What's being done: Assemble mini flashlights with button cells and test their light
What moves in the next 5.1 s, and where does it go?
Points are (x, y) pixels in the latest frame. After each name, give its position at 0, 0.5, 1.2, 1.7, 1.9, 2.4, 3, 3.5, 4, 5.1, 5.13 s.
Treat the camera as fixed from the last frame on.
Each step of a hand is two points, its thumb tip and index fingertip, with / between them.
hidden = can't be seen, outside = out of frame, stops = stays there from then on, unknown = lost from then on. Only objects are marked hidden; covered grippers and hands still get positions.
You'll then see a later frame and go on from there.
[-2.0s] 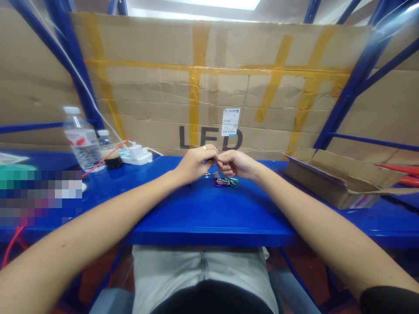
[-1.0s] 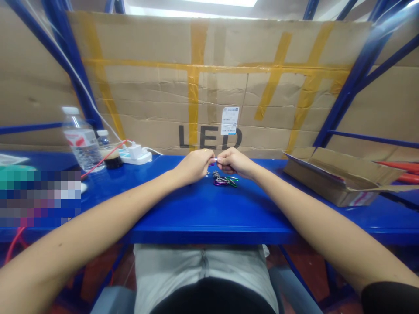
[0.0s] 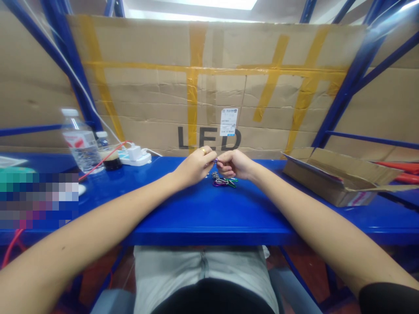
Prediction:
purple mini flashlight: (215, 160) (214, 157) (214, 157) (213, 157) (214, 155) (215, 155) (207, 148) (201, 149) (202, 150) stops
flashlight end cap with purple carabiner: hidden hidden hidden hidden hidden hidden hidden (220, 181) (218, 178) (217, 151) (218, 151)
left hand: (214, 161)/(213, 166) (215, 159)/(216, 159) (212, 157)/(214, 160) (212, 159)/(211, 162) (212, 157)/(212, 162) (213, 156)/(215, 161) (208, 151)/(209, 150) (201, 152)/(203, 150) (203, 154)/(204, 151) (204, 151)/(205, 148) (203, 151)/(205, 148)
right hand: (217, 162)/(222, 164) (217, 157)/(224, 159) (216, 157)/(224, 160) (215, 155)/(223, 158) (216, 154)/(223, 156) (217, 155)/(225, 156) (223, 145)/(225, 158) (229, 176)/(230, 175) (221, 185)/(222, 183) (217, 150)/(220, 150) (217, 150)/(220, 151)

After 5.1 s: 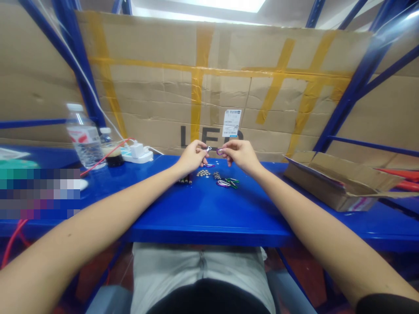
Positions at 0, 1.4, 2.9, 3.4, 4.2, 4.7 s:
purple mini flashlight: (207, 149) (206, 147) (204, 140) (204, 144) (205, 143) (203, 141)
flashlight end cap with purple carabiner: (219, 152) (214, 155) (211, 156) (210, 155) (210, 153) (214, 151)
left hand: (205, 151)/(207, 148) (212, 153)/(210, 147) (207, 149)/(212, 152) (210, 147)/(210, 145) (211, 141)/(212, 133) (208, 140)/(207, 131)
right hand: (219, 150)/(222, 151) (217, 156)/(215, 158) (217, 160)/(210, 158) (216, 159)/(211, 160) (214, 156)/(210, 158) (219, 152)/(215, 154)

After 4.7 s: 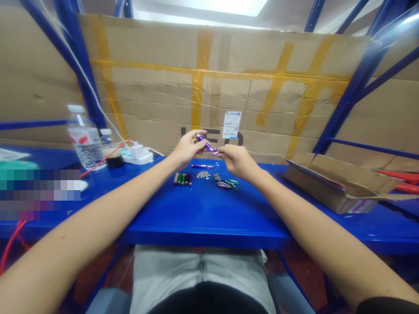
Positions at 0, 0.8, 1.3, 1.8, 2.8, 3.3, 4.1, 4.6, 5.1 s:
purple mini flashlight: (204, 142) (210, 151) (213, 154) (211, 156) (210, 162) stops
flashlight end cap with purple carabiner: (215, 153) (220, 156) (221, 159) (220, 160) (219, 164) stops
left hand: (209, 142)/(207, 133) (212, 150)/(210, 146) (211, 150)/(210, 149) (215, 148)/(210, 150) (193, 130)/(209, 144) (194, 131)/(210, 146) (194, 131)/(210, 145) (196, 132)/(211, 146) (195, 132)/(213, 144)
right hand: (220, 154)/(215, 156) (213, 160)/(216, 157) (215, 159)/(215, 159) (211, 158)/(210, 161) (214, 166)/(213, 169) (212, 165)/(211, 168) (212, 166)/(207, 167) (212, 166)/(210, 169) (212, 166)/(211, 169)

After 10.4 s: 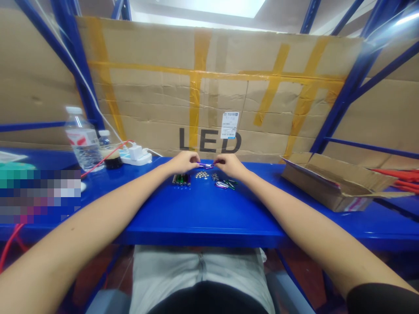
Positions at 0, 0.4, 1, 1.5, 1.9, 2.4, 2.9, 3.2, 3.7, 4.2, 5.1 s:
purple mini flashlight barrel: (189, 180) (189, 180) (189, 180) (189, 180) (191, 178) (213, 158) (207, 173) (207, 174) (207, 173) (208, 173) (215, 162)
left hand: (200, 165)/(199, 164) (195, 167)/(195, 167) (194, 168)/(192, 168) (194, 168)/(193, 166) (194, 186)/(197, 173) (213, 163)/(214, 155) (198, 177)/(194, 177) (197, 178)/(193, 178) (195, 177)/(195, 177) (195, 179)/(195, 177) (212, 163)/(215, 160)
right hand: (217, 165)/(213, 166) (214, 170)/(210, 169) (220, 167)/(213, 167) (223, 165)/(217, 166) (222, 165)/(216, 167) (209, 166)/(213, 169) (207, 178)/(207, 176) (207, 180)/(208, 178) (208, 179)/(210, 177) (208, 179)/(206, 179) (213, 166)/(209, 165)

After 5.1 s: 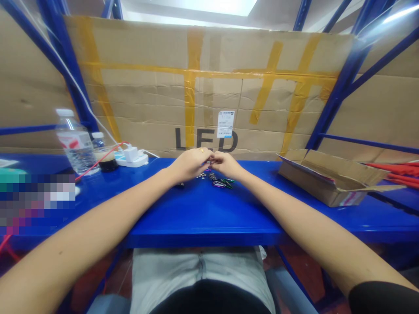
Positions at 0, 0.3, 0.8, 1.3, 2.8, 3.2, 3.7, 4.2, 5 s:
left hand: (209, 162)/(212, 159) (210, 161)/(212, 159) (211, 161)/(214, 158) (211, 162)/(212, 161) (190, 176)/(189, 176) (197, 162)/(198, 160) (210, 162)/(212, 161) (210, 163)/(213, 162) (208, 161)/(209, 161)
right hand: (210, 166)/(206, 164) (210, 165)/(205, 163) (211, 163)/(205, 161) (211, 161)/(206, 160) (207, 171)/(199, 170) (209, 168)/(203, 167) (206, 168)/(207, 168) (206, 168)/(207, 166) (209, 166)/(206, 163)

